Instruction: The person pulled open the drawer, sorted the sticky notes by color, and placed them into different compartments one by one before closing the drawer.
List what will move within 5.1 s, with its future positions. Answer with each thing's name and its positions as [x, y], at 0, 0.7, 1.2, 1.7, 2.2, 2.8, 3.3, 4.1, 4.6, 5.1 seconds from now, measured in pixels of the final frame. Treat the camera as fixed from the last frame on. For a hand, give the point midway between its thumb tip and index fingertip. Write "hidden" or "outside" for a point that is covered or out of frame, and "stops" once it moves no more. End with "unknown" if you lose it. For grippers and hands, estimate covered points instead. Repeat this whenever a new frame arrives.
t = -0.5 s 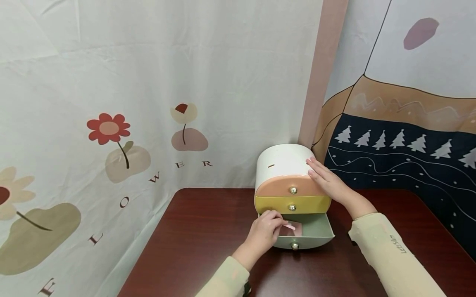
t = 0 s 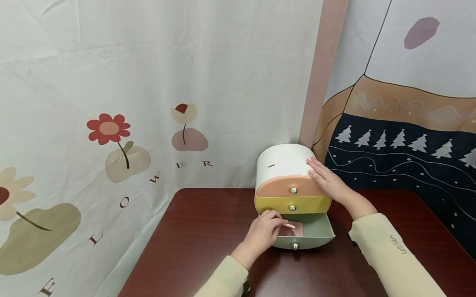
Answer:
left hand: [279, 225] [277, 223] [277, 221] [280, 226] [283, 242] [291, 253] [289, 251] [292, 248] [291, 244] [291, 240]

